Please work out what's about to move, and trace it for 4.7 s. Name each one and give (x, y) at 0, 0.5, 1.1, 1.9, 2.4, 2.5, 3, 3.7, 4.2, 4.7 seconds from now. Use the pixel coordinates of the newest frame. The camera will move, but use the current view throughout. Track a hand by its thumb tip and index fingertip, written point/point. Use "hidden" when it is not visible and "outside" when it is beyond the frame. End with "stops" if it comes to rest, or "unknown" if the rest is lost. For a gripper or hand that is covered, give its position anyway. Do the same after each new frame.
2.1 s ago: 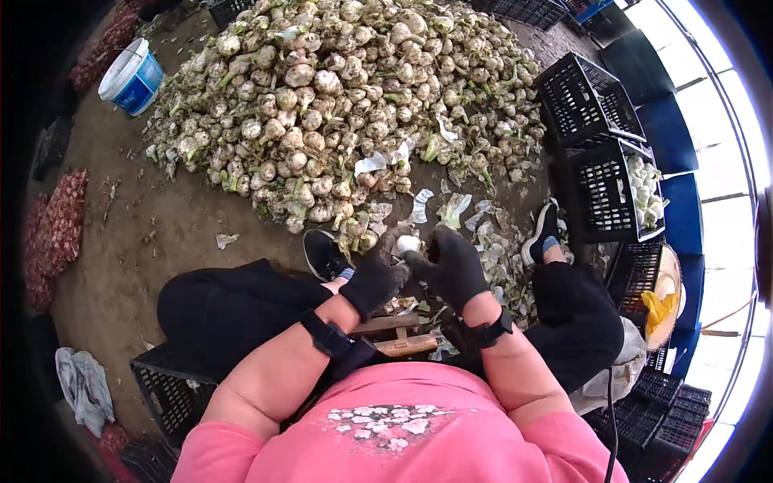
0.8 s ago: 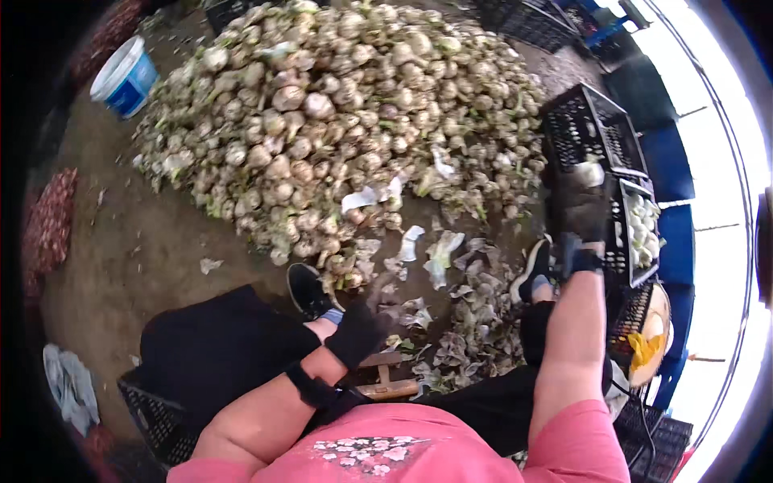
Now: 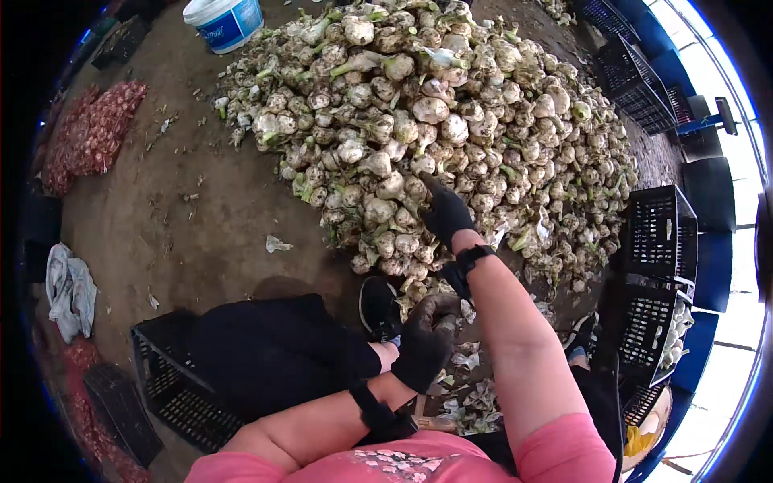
garlic bulb with pale stalk: hidden hidden (395, 190) (485, 343) (489, 341) (490, 347) (484, 366) (475, 337) (474, 333) (476, 331)
left hand: (454, 313)/(456, 299) (431, 303)/(434, 289) (439, 301)/(440, 288) (464, 333)/(482, 320) (463, 332)/(468, 297) (464, 340)/(477, 301) (443, 336)/(453, 320) (469, 359)/(479, 320) (478, 355)/(480, 316) (471, 356)/(473, 312)
right hand: (422, 205)/(421, 182) (388, 201)/(383, 164) (390, 210)/(390, 187) (466, 354)/(501, 320) (471, 351)/(498, 325) (503, 340)/(493, 320) (483, 360)/(487, 338) (481, 351)/(494, 347) (482, 346)/(491, 348) (502, 338)/(498, 335)

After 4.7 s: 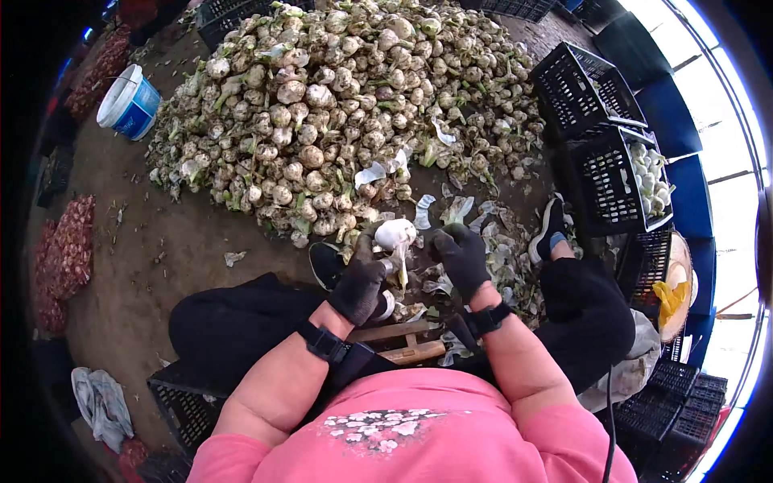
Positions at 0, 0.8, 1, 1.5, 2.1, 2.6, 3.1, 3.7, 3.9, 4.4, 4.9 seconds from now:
garlic bulb with pale stalk: (395, 234) (424, 262) (411, 263) (586, 137) hidden hidden hidden hidden hidden hidden hidden
small garlic bulb with thin green stalk: hidden hidden hidden hidden (328, 204) (385, 224) (417, 245) (410, 242) (415, 244) (419, 233) (405, 245)
left hand: (399, 257)/(387, 220) (406, 287)/(423, 240) (411, 269)/(417, 242) (415, 306)/(424, 284) (376, 238)/(379, 224) (365, 219)/(366, 212) (392, 248)/(401, 223) (394, 249)/(403, 213) (393, 256)/(409, 224) (399, 261)/(400, 250) (396, 244)/(399, 218)
right hand: (433, 234)/(433, 237) (408, 235)/(414, 230) (450, 229)/(449, 223) (574, 139)/(565, 133) (328, 210)/(320, 192) (384, 226)/(382, 206) (406, 261)/(416, 219) (425, 224)/(404, 236) (431, 223)/(406, 232) (431, 237)/(426, 209) (404, 254)/(406, 219)

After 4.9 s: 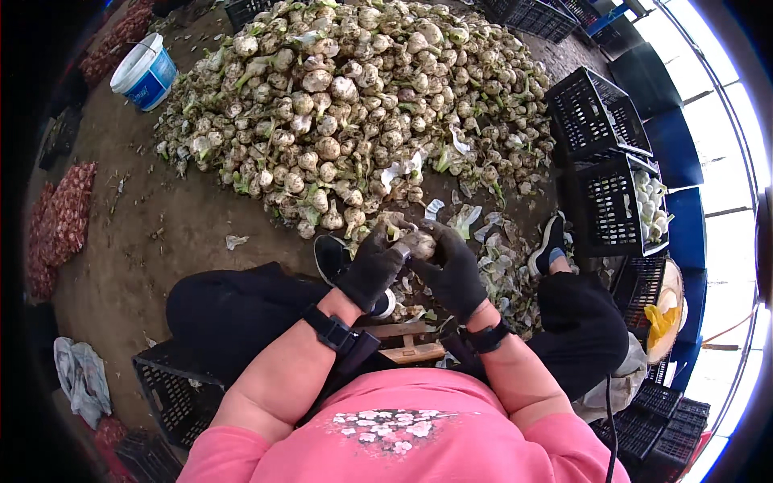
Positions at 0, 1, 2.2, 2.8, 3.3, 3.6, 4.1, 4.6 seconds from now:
left hand: (411, 243)/(416, 218) (401, 251)/(418, 243) (405, 239)/(413, 230) (419, 268)/(430, 250) (411, 251)/(417, 237) (398, 230)/(404, 217) (407, 234)/(411, 221) (410, 237)/(411, 229)
right hand: (417, 254)/(423, 219) (431, 245)/(421, 236) (431, 252)/(438, 220) (438, 240)/(443, 239) (435, 243)/(435, 221) (413, 258)/(421, 224) (417, 262)/(426, 228) (409, 265)/(418, 233)

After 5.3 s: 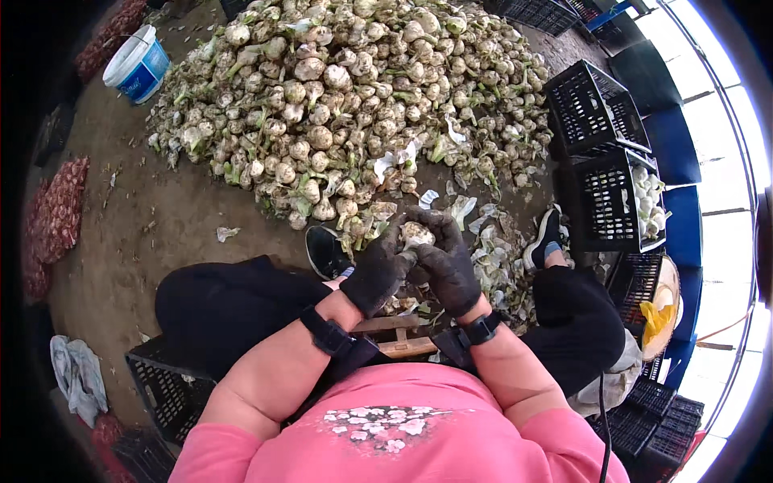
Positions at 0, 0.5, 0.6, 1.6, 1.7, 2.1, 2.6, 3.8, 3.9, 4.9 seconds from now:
small garlic bulb with thin green stalk: (417, 237) (413, 253) (422, 257) (413, 249) (419, 246) (420, 262) (422, 256) hidden hidden hidden
large garlic bulb with thick green stalk: (319, 138) (319, 138) (319, 138) (319, 138) (319, 138) (319, 138) (319, 138) (323, 129) (329, 127) (420, 236)
left hand: (422, 252)/(417, 213) (416, 274)/(425, 239) (414, 273)/(418, 238) (407, 266)/(407, 225) (411, 268)/(408, 222) (419, 276)/(428, 245) (412, 267)/(421, 227) (365, 216)/(359, 205) (363, 213)/(358, 203) (393, 232)/(388, 193)
right hand: (422, 246)/(420, 212) (415, 237)/(409, 232) (427, 228)/(418, 221) (429, 234)/(426, 225) (411, 244)/(419, 220) (427, 232)/(420, 239) (440, 232)/(435, 223) (331, 134)/(341, 135) (343, 132)/(345, 137) (412, 250)/(431, 191)

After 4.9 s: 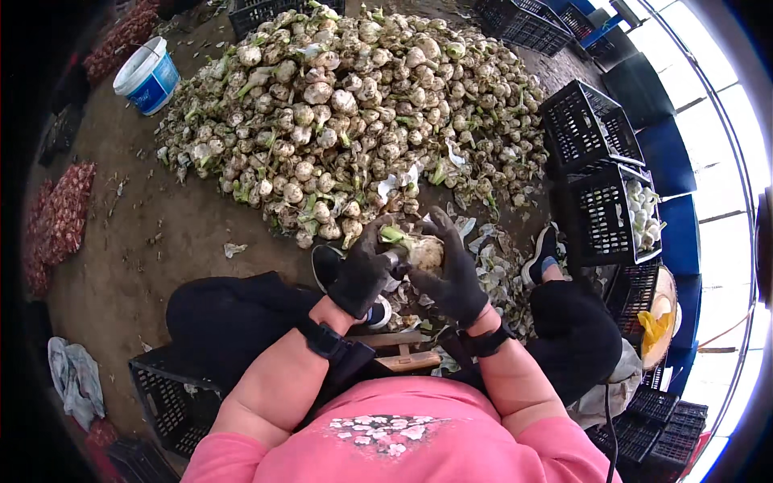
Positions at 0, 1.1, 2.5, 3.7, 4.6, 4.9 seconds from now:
large garlic bulb with thick green stalk: (424, 252) (427, 264) (436, 240) (409, 270) (412, 250) (411, 261)
left hand: (398, 250)/(393, 214) (429, 271)/(427, 244) (406, 271)/(402, 232) (373, 239)/(370, 228) (391, 245)/(392, 239) (398, 240)/(399, 231)
right hand: (416, 266)/(434, 211) (441, 250)/(425, 250) (448, 248)/(447, 225) (423, 262)/(431, 251) (406, 265)/(418, 236) (403, 273)/(410, 242)

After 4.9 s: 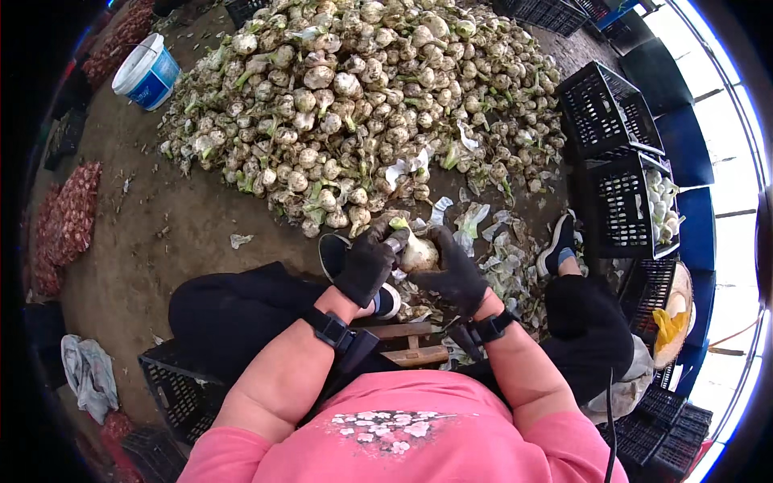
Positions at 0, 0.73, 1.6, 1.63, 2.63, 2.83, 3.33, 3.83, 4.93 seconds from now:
large garlic bulb with thick green stalk: (418, 254) (424, 232) (412, 240) (414, 241) (440, 267) (424, 264) (413, 268) (412, 267) (626, 203)
left hand: (405, 231)/(407, 221) (401, 237)/(405, 222) (399, 233)/(405, 225) (400, 233)/(406, 226) (409, 256)/(424, 250) (405, 240)/(416, 223) (406, 237)/(412, 227) (405, 237)/(406, 215) (416, 265)/(418, 243)
right hand: (410, 266)/(418, 233) (440, 245)/(443, 245) (423, 262)/(427, 240) (423, 262)/(428, 241) (459, 251)/(450, 231) (443, 269)/(437, 243) (426, 284)/(429, 257) (431, 281)/(432, 261) (626, 200)/(614, 192)

